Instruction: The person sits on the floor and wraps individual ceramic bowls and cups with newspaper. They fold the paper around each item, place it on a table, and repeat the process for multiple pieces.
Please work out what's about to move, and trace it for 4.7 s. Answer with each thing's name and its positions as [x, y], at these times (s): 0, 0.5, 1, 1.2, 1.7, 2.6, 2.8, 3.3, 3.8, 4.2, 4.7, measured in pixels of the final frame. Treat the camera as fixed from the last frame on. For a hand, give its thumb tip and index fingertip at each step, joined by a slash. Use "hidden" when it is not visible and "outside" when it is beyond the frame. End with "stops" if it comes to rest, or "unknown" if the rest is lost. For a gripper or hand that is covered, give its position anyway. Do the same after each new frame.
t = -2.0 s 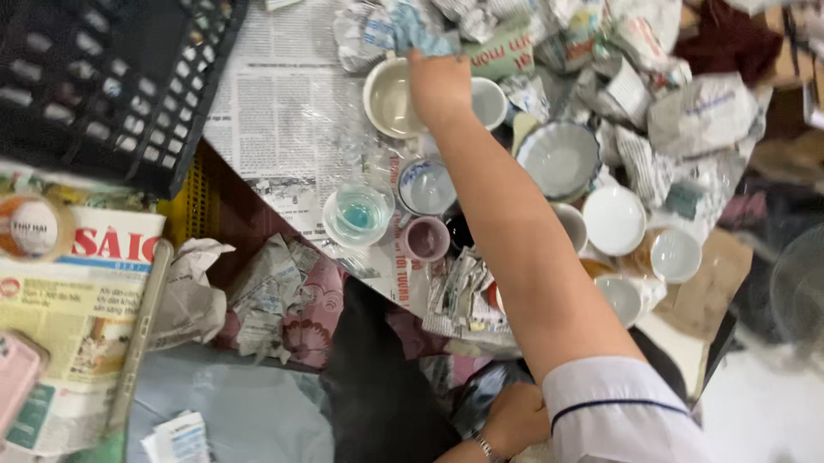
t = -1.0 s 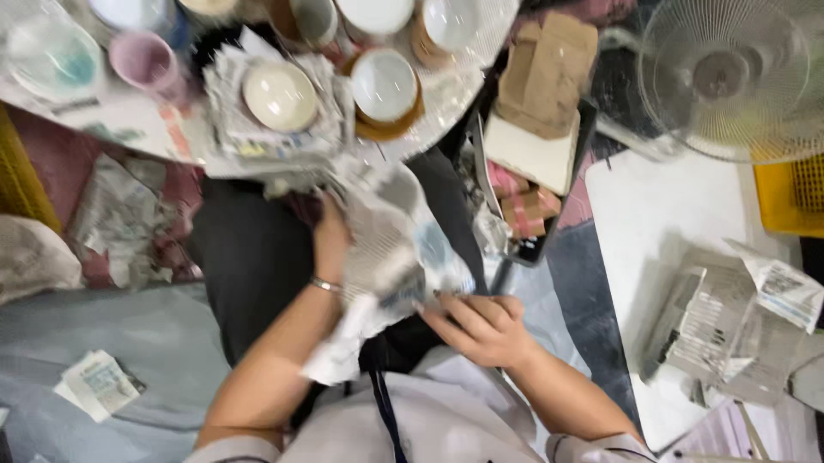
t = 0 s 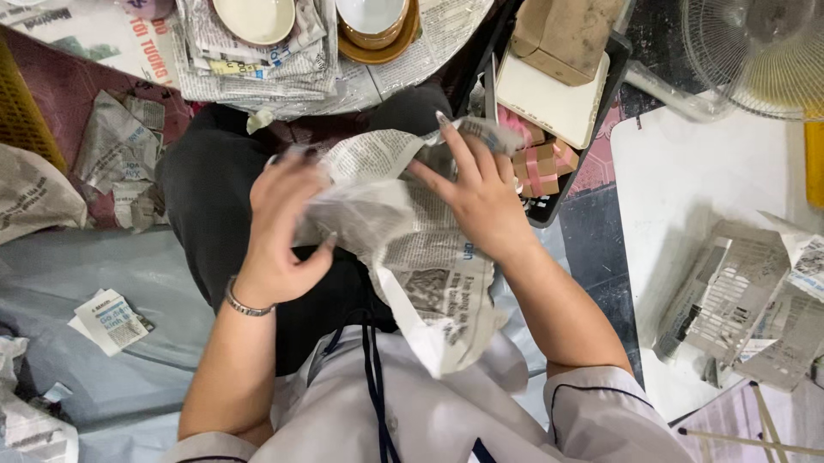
newspaper sheet with blue headline: [415, 244] [396, 226] [423, 267] [421, 262] [392, 228] [407, 228] [408, 231] [409, 228] [414, 225] [419, 225] [436, 221]
left hand: [330, 235]/[310, 167] [326, 308]/[340, 286] [341, 285]/[354, 265] [348, 267]/[343, 275] [309, 229]/[322, 225] [394, 227]/[412, 197] [399, 223]/[413, 191] [409, 231]/[426, 194] [411, 227]/[394, 159] [386, 187]/[357, 185] [385, 209]/[354, 224]
right hand: [457, 190]/[414, 164] [451, 169]/[406, 147] [485, 291]/[459, 272] [508, 353]/[468, 305] [488, 261]/[487, 278] [486, 247]/[486, 238] [485, 223]/[485, 235] [471, 223]/[469, 179] [489, 175]/[480, 173] [497, 181]/[495, 172] [510, 192]/[508, 170]

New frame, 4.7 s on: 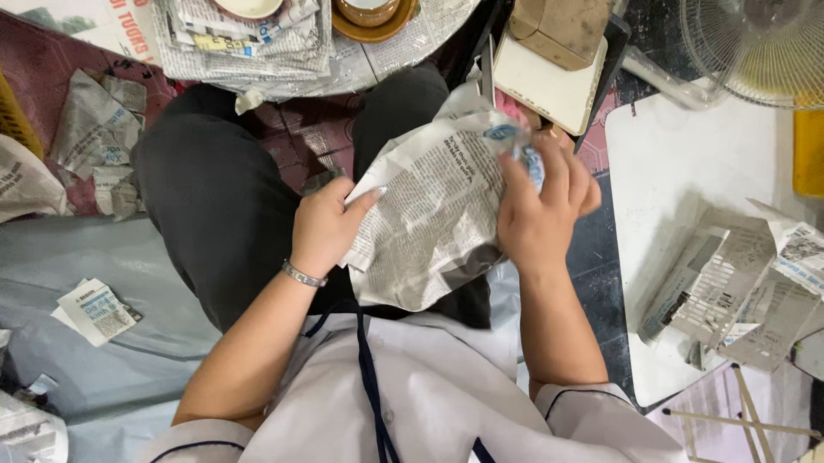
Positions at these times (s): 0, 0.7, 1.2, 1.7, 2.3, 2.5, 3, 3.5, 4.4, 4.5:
newspaper sheet with blue headline: [431, 206] [442, 185] [430, 194] [427, 200] [427, 194] [418, 185] [412, 178] [410, 188] [399, 192] [400, 191]
left hand: [379, 193]/[347, 209] [376, 204]/[362, 220] [376, 180]/[363, 195] [371, 196]/[357, 203] [399, 189]/[380, 128] [383, 171]/[382, 121] [401, 119]/[390, 94] [376, 105]/[364, 110] [347, 127]/[342, 115] [335, 125]/[317, 91]
right hand: [507, 178]/[506, 154] [436, 238]/[453, 184] [440, 259]/[443, 214] [449, 281]/[441, 192] [428, 209]/[453, 165] [412, 217]/[446, 159] [405, 234]/[408, 172] [456, 188]/[458, 155] [458, 210]/[434, 201] [458, 214]/[435, 204]

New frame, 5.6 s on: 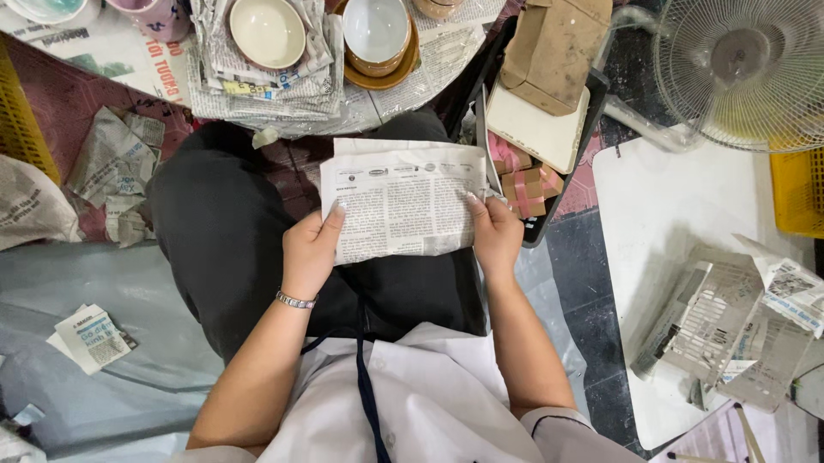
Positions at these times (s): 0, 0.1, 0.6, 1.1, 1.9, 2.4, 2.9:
newspaper sheet with blue headline: [406, 202] [405, 203] [400, 213] [405, 213] [417, 216] [421, 242] [417, 250]
left hand: [342, 210]/[347, 219] [343, 212]/[348, 220] [351, 234]/[347, 233] [347, 225]/[335, 226] [411, 280]/[442, 233] [402, 303]/[443, 289] [385, 290]/[421, 276]
right hand: [472, 199]/[479, 214] [470, 199]/[477, 210] [462, 204]/[479, 227] [465, 210]/[484, 201] [477, 249]/[507, 202] [486, 235]/[488, 204] [477, 260]/[443, 254]

